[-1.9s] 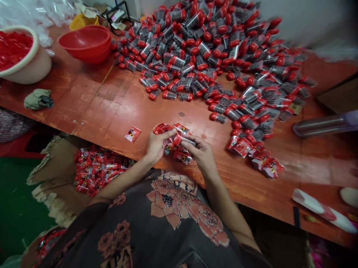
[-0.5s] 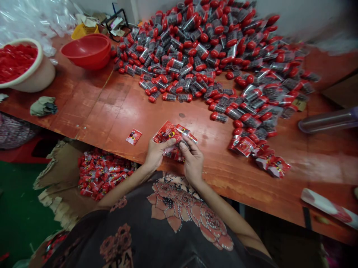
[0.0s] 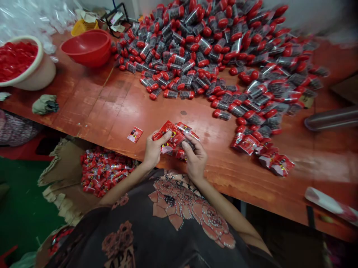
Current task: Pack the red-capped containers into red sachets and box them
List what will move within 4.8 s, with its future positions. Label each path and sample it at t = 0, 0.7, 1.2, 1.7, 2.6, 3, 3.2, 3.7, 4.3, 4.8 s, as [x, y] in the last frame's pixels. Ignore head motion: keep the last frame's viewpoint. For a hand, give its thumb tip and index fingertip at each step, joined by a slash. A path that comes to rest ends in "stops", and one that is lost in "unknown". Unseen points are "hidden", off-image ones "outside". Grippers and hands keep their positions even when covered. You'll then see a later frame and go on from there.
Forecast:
stack of red sachets: [159, 136] [160, 137] [159, 136] [159, 137] [160, 139] [163, 138] [164, 138] [165, 138] [161, 140] [170, 136]
red printed sachet: [170, 132] [173, 132] [172, 131] [174, 131] [174, 134] [171, 135] [174, 132] [175, 134] [184, 138] hidden
left hand: [171, 132]/[169, 133] [173, 134]/[168, 137] [171, 132]/[165, 136] [172, 133]/[167, 137] [172, 135]/[167, 138] [180, 142]/[173, 136] [180, 140]/[173, 133] [179, 141]/[173, 134] [168, 136]/[166, 134] [180, 137]/[177, 131]
right hand: [184, 144]/[185, 135] [186, 145]/[186, 137] [185, 146]/[186, 137] [186, 144]/[190, 133] [184, 146]/[185, 137] [181, 147]/[185, 134] [179, 146]/[182, 134] [180, 147]/[182, 133] [188, 146]/[189, 144] [181, 141]/[180, 131]

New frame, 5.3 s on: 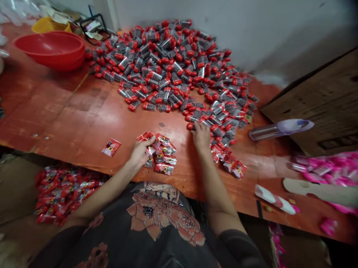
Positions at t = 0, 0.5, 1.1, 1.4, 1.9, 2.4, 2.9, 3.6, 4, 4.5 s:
stack of red sachets: [147, 140] [145, 143] [141, 145] [142, 146] [142, 147] [143, 150] stops
red-capped container: [194, 127] [165, 148] [161, 155] [162, 157] [161, 154] [162, 153] [161, 153] [162, 155] [163, 154] [158, 157]
red printed sachet: hidden hidden hidden [148, 142] [151, 145] [153, 141] [154, 143] [157, 141] [156, 143] [149, 146]
left hand: [157, 137]/[152, 137] [153, 136]/[151, 136] [154, 141]/[150, 141] [157, 147]/[152, 145] [160, 152]/[156, 148] [159, 151]/[156, 146] [160, 154]/[157, 149] [159, 154]/[154, 150] [159, 154]/[154, 151] [157, 150]/[153, 148]
right hand: [192, 130]/[191, 124] [165, 154]/[162, 145] [161, 157]/[157, 147] [160, 159]/[158, 148] [162, 157]/[160, 152] [164, 157]/[165, 146] [163, 159]/[163, 148] [165, 159]/[166, 145] [164, 158]/[166, 146] [161, 159]/[161, 151]

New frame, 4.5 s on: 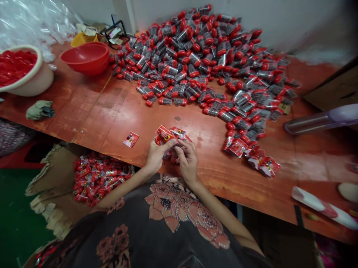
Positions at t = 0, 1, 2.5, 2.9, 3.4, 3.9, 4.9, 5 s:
stack of red sachets: [161, 139] [160, 142] [161, 142] [162, 143] [165, 137] [164, 128] [161, 131] [162, 131]
red-capped container: [175, 144] [176, 145] [180, 148] [182, 148] hidden hidden hidden hidden
red printed sachet: [166, 136] [170, 134] [171, 141] [176, 142] hidden hidden hidden hidden
red-capped container: [211, 111] [211, 111] [211, 111] [211, 111] [211, 111] [212, 109] [182, 135] [182, 136]
left hand: [173, 138]/[170, 137] [175, 143]/[172, 142] [175, 145]/[171, 141] [172, 144]/[168, 141] [175, 138]/[172, 136] [175, 126]/[170, 124] [172, 128]/[168, 128] [174, 130]/[170, 129]
right hand: [178, 148]/[177, 140] [178, 150]/[179, 138] [177, 150]/[179, 145] [180, 148]/[184, 147] [175, 142]/[175, 132] [208, 115]/[203, 110] [185, 137]/[181, 131] [185, 138]/[181, 131]

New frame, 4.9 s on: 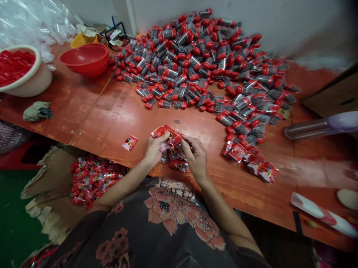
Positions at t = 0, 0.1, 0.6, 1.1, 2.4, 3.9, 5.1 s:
red-capped container: [181, 141] [181, 142] [184, 142] [183, 144] [179, 149] hidden hidden
red printed sachet: [168, 132] [170, 134] [172, 137] [171, 135] [172, 139] hidden hidden
red-capped container: [224, 120] [224, 120] [224, 120] [224, 120] [224, 120] [224, 120] [184, 142]
left hand: [171, 133]/[168, 132] [173, 135]/[169, 133] [179, 144]/[172, 131] [180, 144]/[174, 134] [173, 146]/[167, 133] [176, 129]/[172, 126] [175, 134]/[170, 132]
right hand: [184, 143]/[180, 136] [184, 143]/[180, 136] [184, 147]/[184, 134] [182, 149]/[182, 143] [177, 154]/[179, 146] [233, 126]/[234, 121] [183, 146]/[184, 137]

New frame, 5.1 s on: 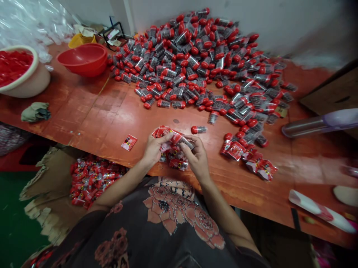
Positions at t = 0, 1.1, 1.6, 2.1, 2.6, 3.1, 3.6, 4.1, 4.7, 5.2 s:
stack of red sachets: [161, 134] [164, 138] [162, 138] [163, 139] [154, 138] [165, 139] [166, 133] [162, 134] [159, 135] [159, 132]
red printed sachet: [168, 134] [172, 134] [171, 135] [175, 137] [178, 141] hidden hidden hidden hidden hidden
red-capped container: [199, 130] [199, 130] [199, 130] [199, 130] [199, 130] [199, 130] [198, 130] [187, 139] [184, 139] [180, 141]
left hand: [174, 133]/[168, 131] [182, 146]/[177, 139] [179, 145]/[174, 139] [181, 146]/[176, 141] [160, 136]/[160, 132] [175, 139]/[172, 132] [175, 132]/[172, 130] [172, 128]/[170, 129] stops
right hand: [182, 145]/[183, 136] [181, 152]/[184, 141] [180, 150]/[182, 134] [178, 149]/[178, 141] [183, 148]/[185, 140] [180, 141]/[176, 129] [203, 132]/[198, 126] [190, 147]/[191, 134] [186, 147]/[189, 133] [183, 148]/[183, 137]

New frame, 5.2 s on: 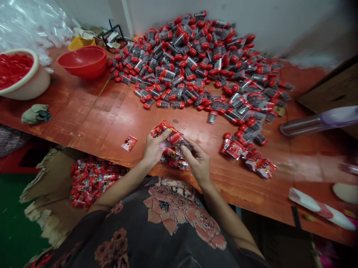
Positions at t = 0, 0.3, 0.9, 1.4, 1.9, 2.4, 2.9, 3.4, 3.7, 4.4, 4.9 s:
stack of red sachets: [159, 132] [161, 134] [161, 138] [155, 137] [162, 139] [155, 138] [159, 139] [161, 138] [161, 137] [166, 139] [155, 131]
red-capped container: [179, 141] [181, 141] [182, 142] [186, 145] [184, 146] [185, 145] [183, 147] [181, 148] [179, 147] [183, 149] [184, 148]
red printed sachet: [167, 129] [169, 133] [171, 134] [172, 137] [172, 136] [174, 136] [172, 136] [173, 137] [169, 135] [174, 135] [175, 138]
left hand: [172, 130]/[168, 130] [179, 140]/[172, 131] [179, 143]/[173, 137] [163, 131]/[163, 134] [180, 146]/[174, 141] [169, 135]/[166, 139] [176, 142]/[166, 139] [179, 144]/[170, 137] [179, 144]/[171, 135] [183, 146]/[178, 140] [170, 130]/[163, 132]
right hand: [182, 148]/[182, 137] [183, 148]/[183, 137] [184, 148]/[183, 142] [185, 148]/[185, 141] [182, 151]/[182, 145] [186, 149]/[186, 144] [181, 152]/[182, 146] [179, 153]/[181, 147] [178, 155]/[180, 147] [178, 156]/[184, 141] [183, 154]/[184, 142]

